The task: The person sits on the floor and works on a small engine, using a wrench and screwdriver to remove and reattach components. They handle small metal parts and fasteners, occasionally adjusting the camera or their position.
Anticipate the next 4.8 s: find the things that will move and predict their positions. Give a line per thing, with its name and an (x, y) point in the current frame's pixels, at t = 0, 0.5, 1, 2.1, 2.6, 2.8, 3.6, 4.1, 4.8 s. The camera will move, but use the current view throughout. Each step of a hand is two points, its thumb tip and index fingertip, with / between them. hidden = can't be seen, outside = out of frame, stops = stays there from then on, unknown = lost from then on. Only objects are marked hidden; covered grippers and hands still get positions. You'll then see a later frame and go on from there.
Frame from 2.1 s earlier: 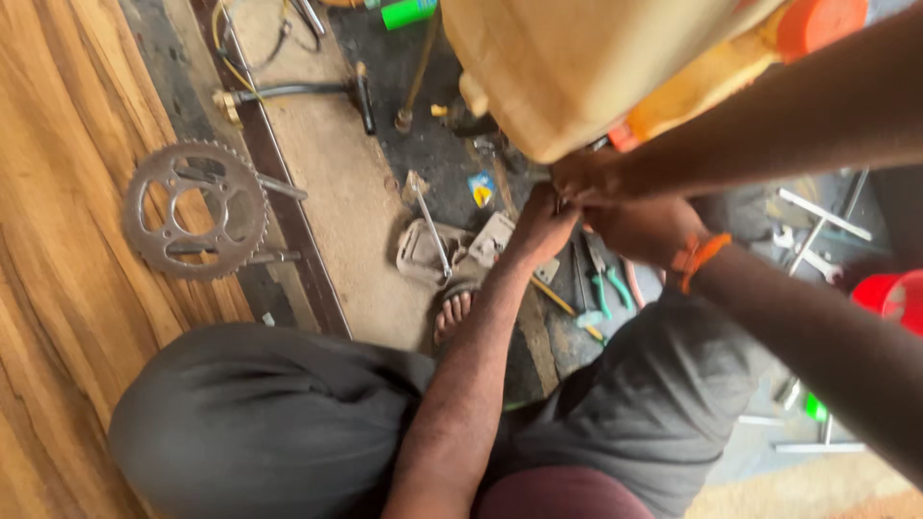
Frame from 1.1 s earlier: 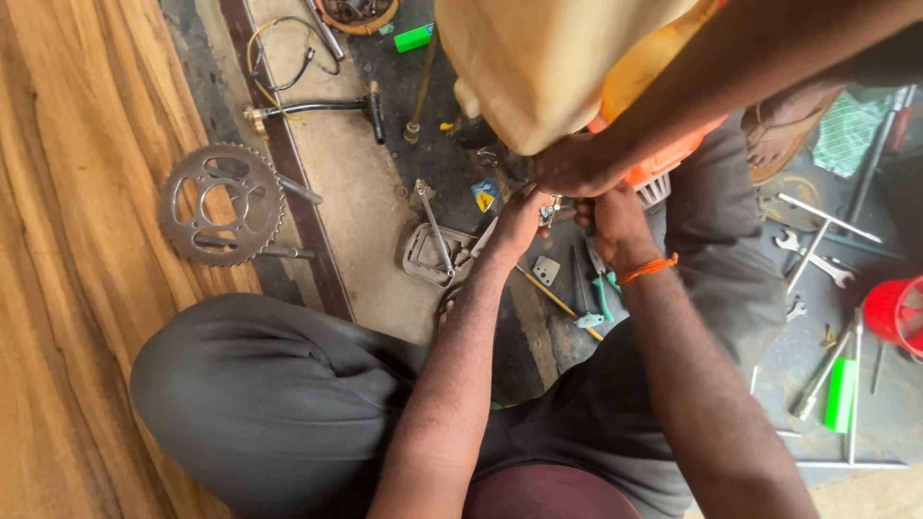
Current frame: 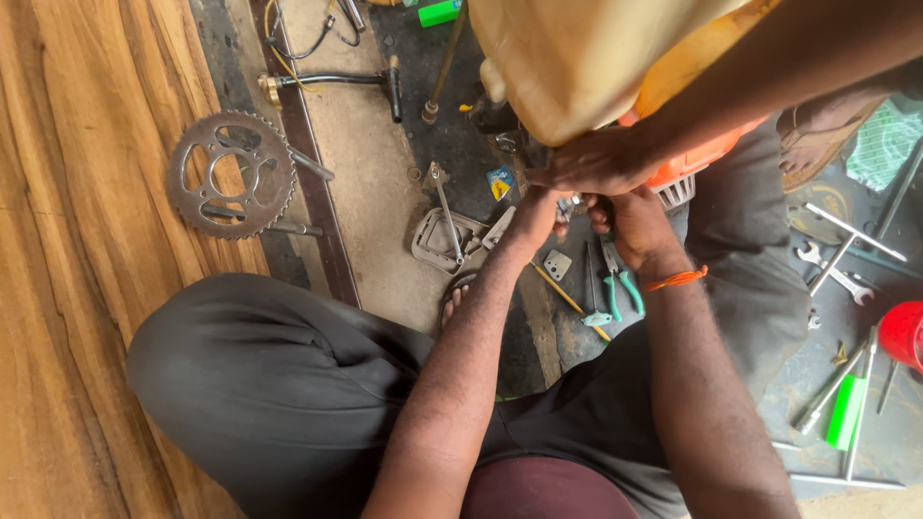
small metal carburetor: (567, 206) (569, 197) (577, 200) (581, 195) (584, 194) (586, 194) (577, 195) (568, 196) (570, 192)
small green-handled screwdriver: hidden (589, 208) (581, 206) (589, 177) (593, 172) (591, 171) (590, 248) (594, 216) (602, 163)
right hand: (600, 181)/(595, 187) (597, 222)/(599, 206) (591, 208)/(583, 197) (598, 210)/(593, 214) (599, 216)/(591, 218) (608, 218)/(586, 226) (592, 258)/(588, 254) (575, 251)/(575, 244) (589, 161)/(575, 171)

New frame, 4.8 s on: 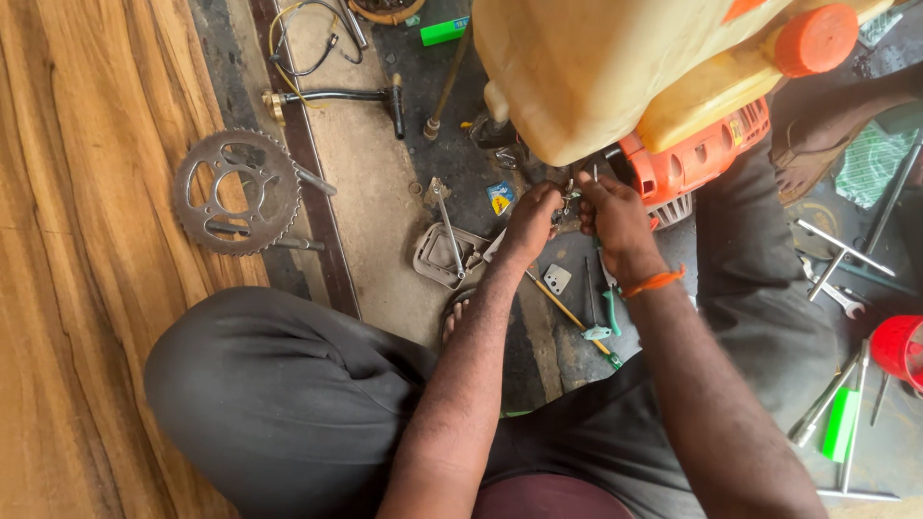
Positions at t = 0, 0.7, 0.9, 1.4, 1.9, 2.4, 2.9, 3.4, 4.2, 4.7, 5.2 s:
small metal carburetor: (565, 206) (559, 208) (562, 208) (563, 207) (566, 206) (557, 202) (571, 210) (570, 211) (566, 216) (566, 217) (563, 225)
small green-handled screwdriver: (596, 177) (592, 174) (588, 184) (589, 223) (578, 219) (589, 221) (598, 222) (603, 217) (621, 218) (618, 220) (599, 174)
right hand: (583, 176)/(569, 186) (574, 175)/(565, 185) (580, 187)/(575, 202) (588, 230)/(590, 216) (580, 230)/(575, 216) (546, 309)/(551, 308) (579, 226)/(574, 228) (577, 224)/(577, 223) (598, 215)/(594, 212) (594, 217)/(585, 213) (580, 175)/(568, 179)

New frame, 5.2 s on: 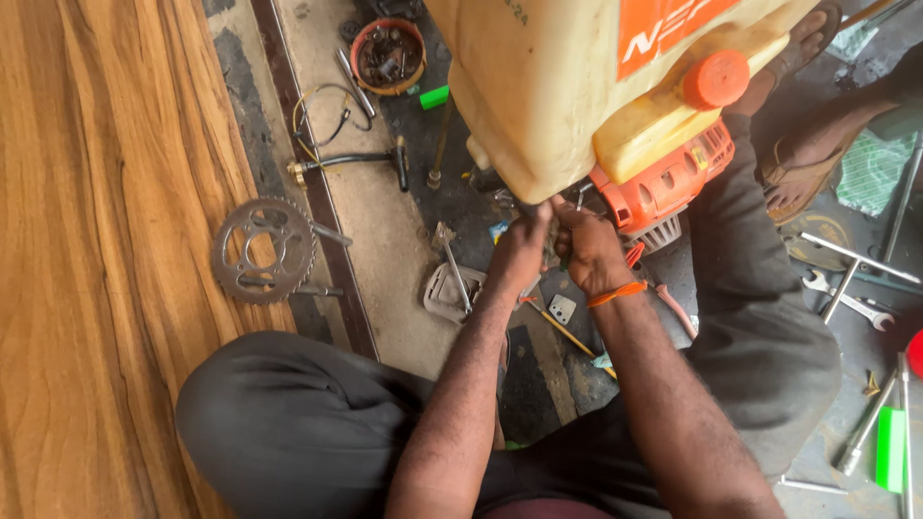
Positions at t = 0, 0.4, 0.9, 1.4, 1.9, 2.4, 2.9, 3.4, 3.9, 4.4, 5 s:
small green-handled screwdriver: (581, 199) (599, 234) (595, 241) (591, 248) (594, 235) (585, 249) (580, 252) (577, 244) (583, 234) (581, 249) (578, 248)
left hand: (545, 207)/(548, 226) (556, 229)/(557, 230) (554, 227)/(545, 246) (560, 224)/(542, 251) (559, 228)/(543, 246) (559, 225)/(543, 245) (557, 226)/(545, 248) (556, 226)/(543, 245) (557, 226)/(547, 248) stops
right hand: (564, 201)/(553, 206) (579, 227)/(570, 240) (565, 259)/(577, 275) (567, 256)/(568, 262) (570, 262)/(566, 253) (568, 265)/(566, 266) (569, 257)/(573, 262) (568, 256)/(569, 258) (567, 255)/(565, 251) (567, 254)/(576, 265) (568, 255)/(576, 263)

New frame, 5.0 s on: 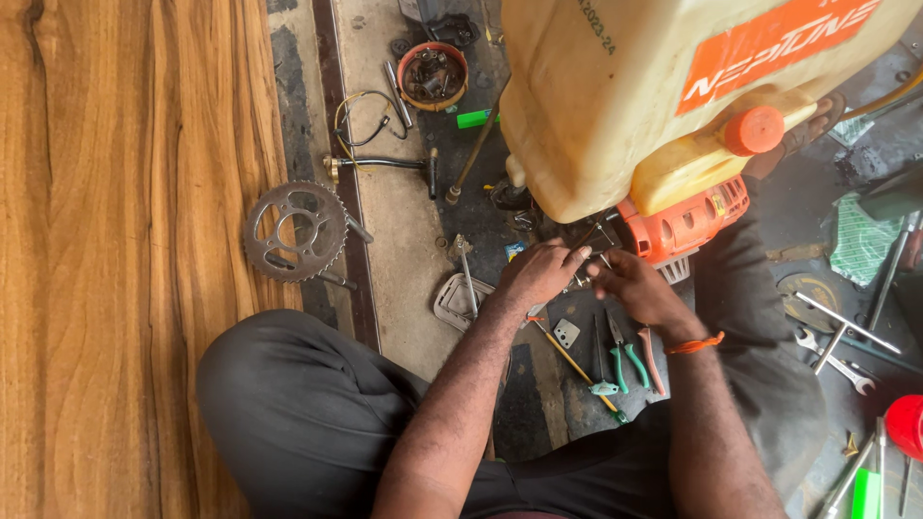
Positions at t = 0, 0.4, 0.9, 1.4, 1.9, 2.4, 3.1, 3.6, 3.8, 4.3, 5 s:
small metal carburetor: (581, 278) (582, 276) (582, 271) (578, 272) (572, 270) (571, 273) (581, 284) (583, 300) (585, 309) (565, 297) (585, 279)
small green-handled screwdriver: (604, 262) (603, 268) (599, 237) (599, 325) (605, 345) stops
left hand: (584, 246)/(569, 268) (585, 247)/(572, 268) (587, 244)/(585, 247) (577, 239)/(577, 266) (567, 236)/(575, 264) (568, 237)/(573, 262) (581, 250)/(571, 270) (580, 277)/(540, 274) (567, 256)/(546, 258) (584, 272)/(587, 285) (599, 292)/(592, 283)
right hand: (588, 271)/(594, 280) (589, 275)/(597, 288) (579, 254)/(579, 223) (595, 346)/(600, 329) (637, 337)/(648, 311) (624, 318)/(626, 298) (592, 293)/(597, 282) (604, 299)/(609, 293) (605, 300)/(609, 292) (608, 305)/(603, 286) (740, 349)/(807, 331)

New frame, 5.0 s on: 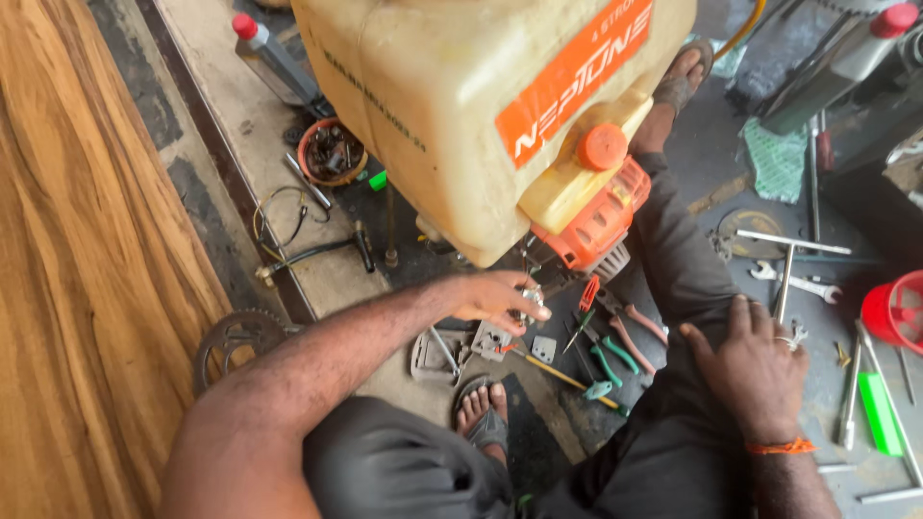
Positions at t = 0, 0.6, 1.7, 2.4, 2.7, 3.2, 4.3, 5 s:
small metal carburetor: (529, 304) (510, 296) (499, 304) (496, 310) (502, 309) (514, 304) (528, 310) hidden
left hand: (543, 315)/(540, 303) (514, 310)/(520, 294) (513, 311)/(516, 303) (501, 328)/(522, 309) (515, 317)/(518, 308) (524, 315)/(521, 293) (531, 326)/(536, 298) unknown
right hand: (687, 333)/(745, 299) (659, 320)/(732, 296) (658, 331)/(726, 312) (664, 329)/(733, 308) (665, 332)/(732, 313) (664, 330)/(735, 306) unknown

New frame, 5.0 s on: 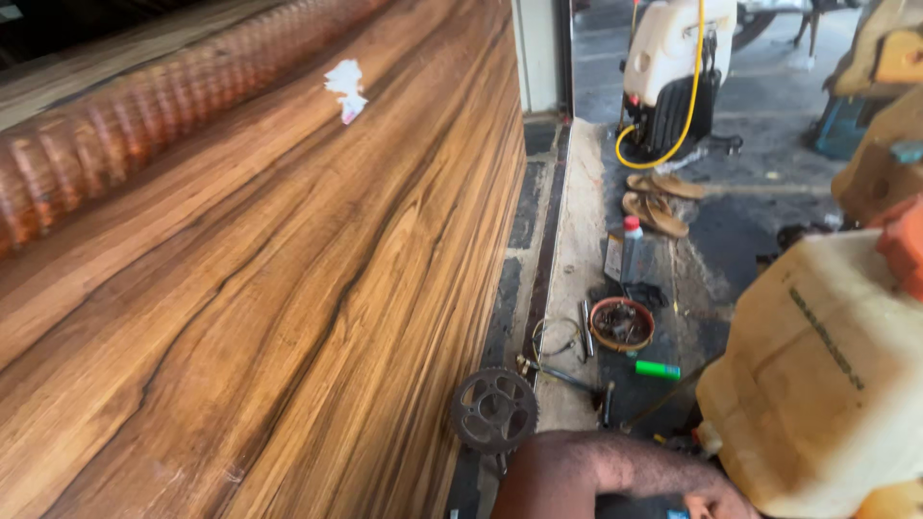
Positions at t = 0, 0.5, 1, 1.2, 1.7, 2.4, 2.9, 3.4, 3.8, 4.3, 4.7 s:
small metal carburetor: hidden hidden outside outside (729, 505) (738, 516) (743, 518) outside (762, 517) stops
small metal fitting: hidden hidden (779, 384) outside outside outside (775, 515) (772, 517) (781, 516) (779, 518) (788, 517)
right hand: (793, 430)/(753, 431) (787, 240)/(700, 255) (826, 393)/(768, 383) outside outside/(785, 518) outside/(765, 516) outside/(779, 517) outside outside/(788, 515) outside/(785, 518) outside

